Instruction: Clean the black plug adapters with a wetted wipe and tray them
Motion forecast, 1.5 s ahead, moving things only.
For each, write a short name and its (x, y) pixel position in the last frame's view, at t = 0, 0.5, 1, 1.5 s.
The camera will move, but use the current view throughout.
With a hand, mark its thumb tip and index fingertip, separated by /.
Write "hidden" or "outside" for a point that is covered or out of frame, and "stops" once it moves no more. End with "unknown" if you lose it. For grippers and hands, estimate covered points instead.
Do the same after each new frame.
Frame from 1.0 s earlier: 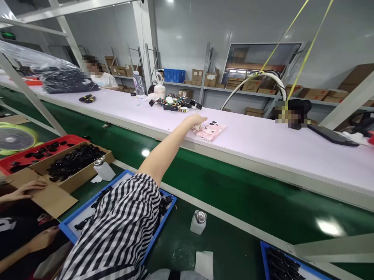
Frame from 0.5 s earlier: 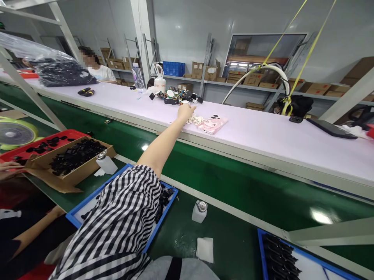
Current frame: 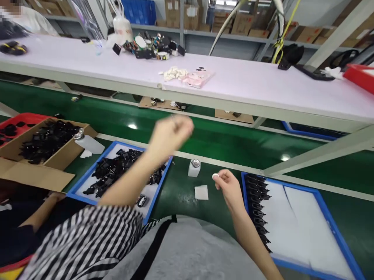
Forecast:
right hand: (214, 177)/(219, 179) (199, 197)/(199, 182) (189, 220)/(192, 205) (174, 260)/(176, 230)

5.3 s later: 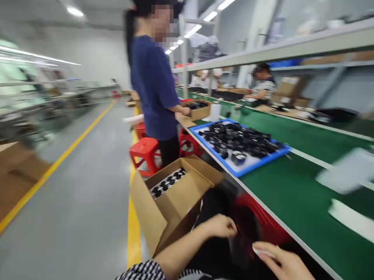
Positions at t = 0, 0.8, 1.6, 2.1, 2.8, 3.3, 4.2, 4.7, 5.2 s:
white wipe: (352, 219) (354, 218) (340, 199) (339, 214) (323, 210) (313, 183) (347, 201) (321, 187) (321, 187)
black adapter body: (240, 159) (240, 159) (242, 160) (263, 172) (279, 191) (288, 193) (289, 194) (293, 194) (293, 194)
black adapter body: hidden (267, 116) (267, 116) (267, 116) (267, 116) (267, 116) (267, 116) (267, 116) (284, 124)
left hand: (233, 220)/(233, 220) (242, 164)/(236, 158) (246, 162)/(237, 159) (265, 174)/(257, 168) (280, 194)/(273, 186) (289, 196)/(285, 186) (288, 198)/(285, 186) (268, 183)/(276, 179) (255, 170)/(261, 167)

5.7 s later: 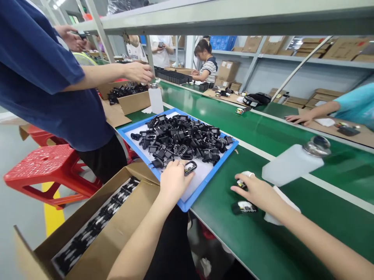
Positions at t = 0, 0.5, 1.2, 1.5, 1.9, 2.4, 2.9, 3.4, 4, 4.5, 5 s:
white wipe: (283, 205) (281, 209) (282, 234) (281, 243) (330, 259) (289, 198) (251, 184) (257, 181) (279, 198) (290, 206) (290, 206)
black adapter body: (189, 167) (226, 221) (263, 235) (258, 235) (277, 237) (276, 240) stops
black two-pin plug cap: hidden hidden hidden hidden hidden hidden hidden hidden hidden (277, 185) (263, 178)
left hand: (193, 173)/(189, 166) (231, 228)/(231, 217) (264, 239)/(265, 226) (265, 237)/(264, 229) (268, 249)/(264, 222) (252, 194)/(239, 179) (248, 189)/(239, 184) (246, 191)/(243, 183) (205, 159)/(207, 155) (261, 180)/(259, 180) (249, 189)/(243, 172)
right hand: (235, 184)/(235, 175) (278, 200)/(280, 199) (287, 249)/(269, 221) (300, 271)/(271, 238) (339, 254)/(321, 245) (290, 189)/(280, 188) (254, 191)/(238, 180) (266, 186)/(254, 178) (294, 192)/(289, 187) (280, 175)/(266, 176) (261, 179)/(257, 180)

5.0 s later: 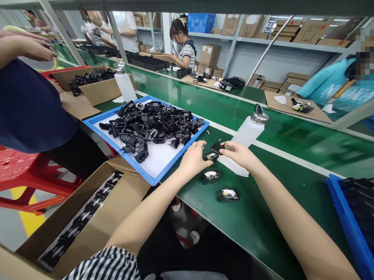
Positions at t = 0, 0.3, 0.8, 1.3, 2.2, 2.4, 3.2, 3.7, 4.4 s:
black two-pin plug cap: (217, 147) (211, 153) (212, 153) (215, 153) (214, 152) (218, 153) (212, 154) stops
black two-pin plug cap: hidden hidden hidden hidden hidden hidden (166, 154) (216, 169) (212, 173)
left hand: (212, 161)/(208, 147) (210, 161)/(210, 154) (211, 159)/(210, 152) (209, 161)/(207, 153) (211, 161)/(209, 156) (215, 160)/(213, 156) (163, 157)/(165, 156) (209, 179)/(207, 165) (211, 180)/(208, 170)
right hand: (220, 150)/(218, 151) (217, 152)/(211, 150) (214, 156)/(210, 151) (213, 159)/(213, 156) (214, 156)/(213, 158) (214, 156)/(212, 158) (239, 154)/(232, 161) (219, 171)/(215, 169) (216, 177)/(211, 169)

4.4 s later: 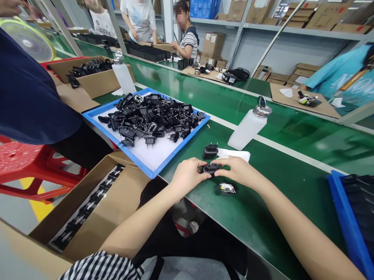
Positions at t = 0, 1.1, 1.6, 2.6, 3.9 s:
black adapter body: (209, 171) (213, 170) (212, 171) (217, 170) (239, 187)
black two-pin plug cap: (210, 167) (214, 167) (213, 168) (217, 168) (241, 186)
left hand: (209, 175)/(207, 165) (210, 175)/(208, 167) (207, 174)/(206, 169) (211, 173)/(211, 172) (233, 178)/(235, 174)
right hand: (215, 172)/(210, 164) (217, 173)/(216, 168) (215, 173)/(214, 170) (215, 171)/(215, 172) (237, 195)/(230, 176)

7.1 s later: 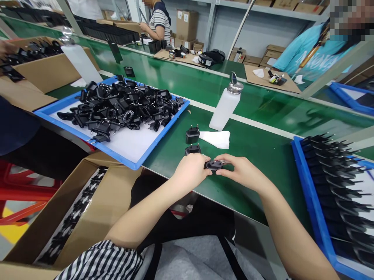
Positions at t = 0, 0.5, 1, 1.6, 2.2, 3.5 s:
black adapter body: (193, 150) (193, 150) (193, 150) (192, 143) hidden outside
black adapter body: (214, 166) (221, 167) (220, 166) (194, 153) hidden outside
black adapter body: (193, 135) (193, 135) (193, 135) (191, 135) hidden outside
right hand: (218, 171)/(214, 163) (218, 170)/(214, 166) (216, 169)/(211, 164) (203, 127)/(197, 125) unknown

